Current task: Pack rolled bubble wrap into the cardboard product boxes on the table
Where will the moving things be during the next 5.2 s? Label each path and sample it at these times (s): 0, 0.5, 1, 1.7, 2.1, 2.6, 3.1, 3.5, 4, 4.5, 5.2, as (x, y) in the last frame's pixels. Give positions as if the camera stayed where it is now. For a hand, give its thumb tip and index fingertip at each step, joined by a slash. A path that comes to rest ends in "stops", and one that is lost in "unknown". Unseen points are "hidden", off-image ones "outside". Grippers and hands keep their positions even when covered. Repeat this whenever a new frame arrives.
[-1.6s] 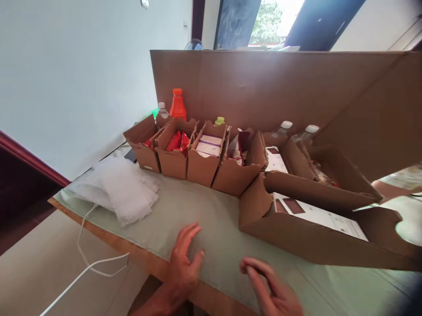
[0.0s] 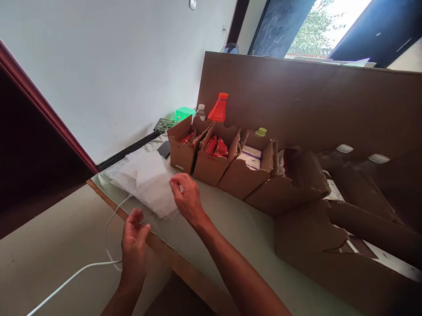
large bubble wrap sheet: (158, 184) (215, 254) (264, 305) outside outside outside outside outside outside outside outside
left hand: (146, 219)/(138, 209) (180, 214)/(183, 213) (243, 265)/(225, 280) outside unknown
right hand: (172, 182)/(168, 184) (273, 269)/(265, 276) outside (335, 303)/(329, 311) outside outside outside outside outside outside outside

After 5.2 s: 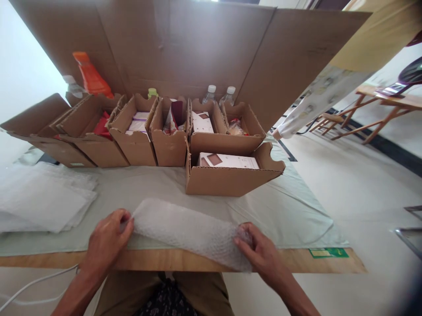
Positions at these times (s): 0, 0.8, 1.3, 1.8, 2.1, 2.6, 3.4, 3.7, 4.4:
large bubble wrap sheet: (188, 230) (167, 233) (158, 219) (159, 222) (159, 219) (165, 215) (162, 245) (168, 230) (228, 129)
left hand: (130, 217)/(129, 220) (158, 270)/(168, 259) (152, 246)/(143, 225) (152, 249)/(157, 239) (149, 250)/(152, 235) (150, 224)/(152, 218) (162, 239)/(168, 233) (167, 238)/(165, 219) (195, 174)/(202, 158)
right hand: (234, 238)/(233, 234) (201, 261)/(206, 229) (181, 252)/(167, 243) (176, 246)/(167, 239) (172, 246)/(163, 243) (172, 235)/(164, 226) (176, 236)/(174, 220) (164, 254)/(179, 216) (238, 137)/(244, 123)

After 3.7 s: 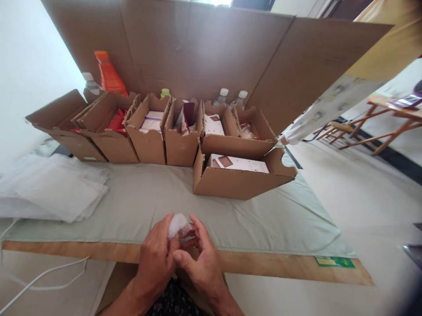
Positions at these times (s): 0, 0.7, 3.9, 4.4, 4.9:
cardboard box with white carton: (239, 169) (243, 171) outside (314, 192) (294, 169)
large bubble wrap sheet: (179, 227) (251, 133) (288, 167) hidden hidden
left hand: (177, 235)/(175, 217) (210, 175)/(219, 160) (301, 218)/(315, 168) (297, 262)/(271, 204) (308, 252)/(308, 215)
right hand: (175, 251)/(189, 215) (257, 141)/(264, 128) unknown

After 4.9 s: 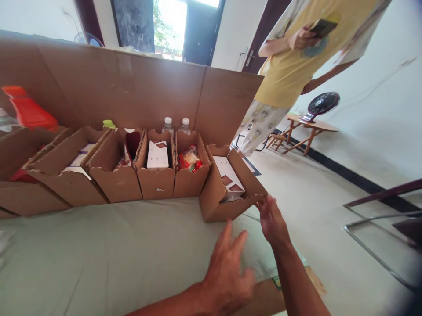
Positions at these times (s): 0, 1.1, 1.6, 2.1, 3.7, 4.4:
cardboard box with white carton: (229, 184) (218, 160) stops
cardboard box with red snack packet: (191, 164) (191, 161) (203, 191) (221, 234) (143, 196) (143, 196)
small bubble wrap sheet: hidden hidden hidden hidden outside (120, 275)
right hand: (268, 194)/(254, 183) (192, 178)/(189, 174) unknown

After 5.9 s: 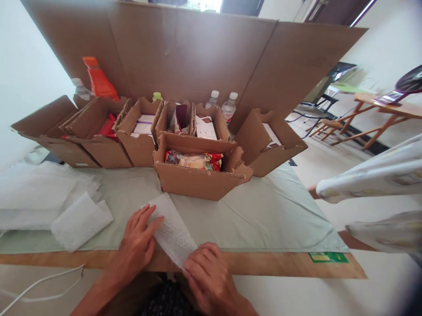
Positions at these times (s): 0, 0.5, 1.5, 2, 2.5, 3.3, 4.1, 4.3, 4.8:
cardboard box with red snack packet: (199, 167) (199, 167) (199, 167) (199, 167) (199, 167) (199, 165) (202, 157) (200, 168) (208, 169)
small bubble wrap sheet: (173, 231) (161, 231) (161, 224) (159, 229) (165, 235) (226, 172) (224, 186) stops
left hand: (150, 238)/(165, 225) (150, 266)/(157, 253) (146, 236)/(150, 226) (146, 233)/(146, 222) (165, 238)/(171, 230) (186, 183)/(199, 178) (175, 183)/(170, 159) (171, 178)/(159, 164) (178, 197)/(169, 175)
right hand: (189, 268)/(184, 272) (176, 258)/(166, 256) (165, 243)/(158, 237) (162, 241)/(158, 229) (171, 247)/(170, 224) (234, 162)/(229, 164) (252, 165)/(243, 161) (259, 190)/(261, 176) (236, 199)/(239, 202)

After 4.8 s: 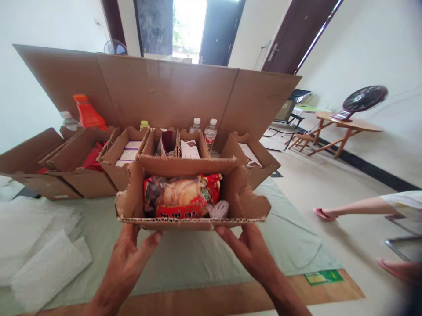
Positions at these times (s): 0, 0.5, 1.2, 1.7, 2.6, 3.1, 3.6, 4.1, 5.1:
cardboard box with red snack packet: (190, 195) (176, 194) (213, 217) (225, 204) (225, 157) stops
cardboard box with white carton: (191, 146) (191, 146) (191, 146) (191, 146) (191, 146) (191, 146) (191, 146) (192, 160) (194, 227)
left hand: (159, 228)/(151, 204) (134, 244)/(127, 215) (206, 297)/(184, 246) (247, 307)/(220, 247) (244, 214)/(233, 188) (231, 212)/(227, 193) (206, 242)/(210, 228) (191, 252)/(197, 238) unknown
right hand: (218, 225)/(223, 227) (216, 229)/(220, 222) (253, 200)/(239, 189) unknown

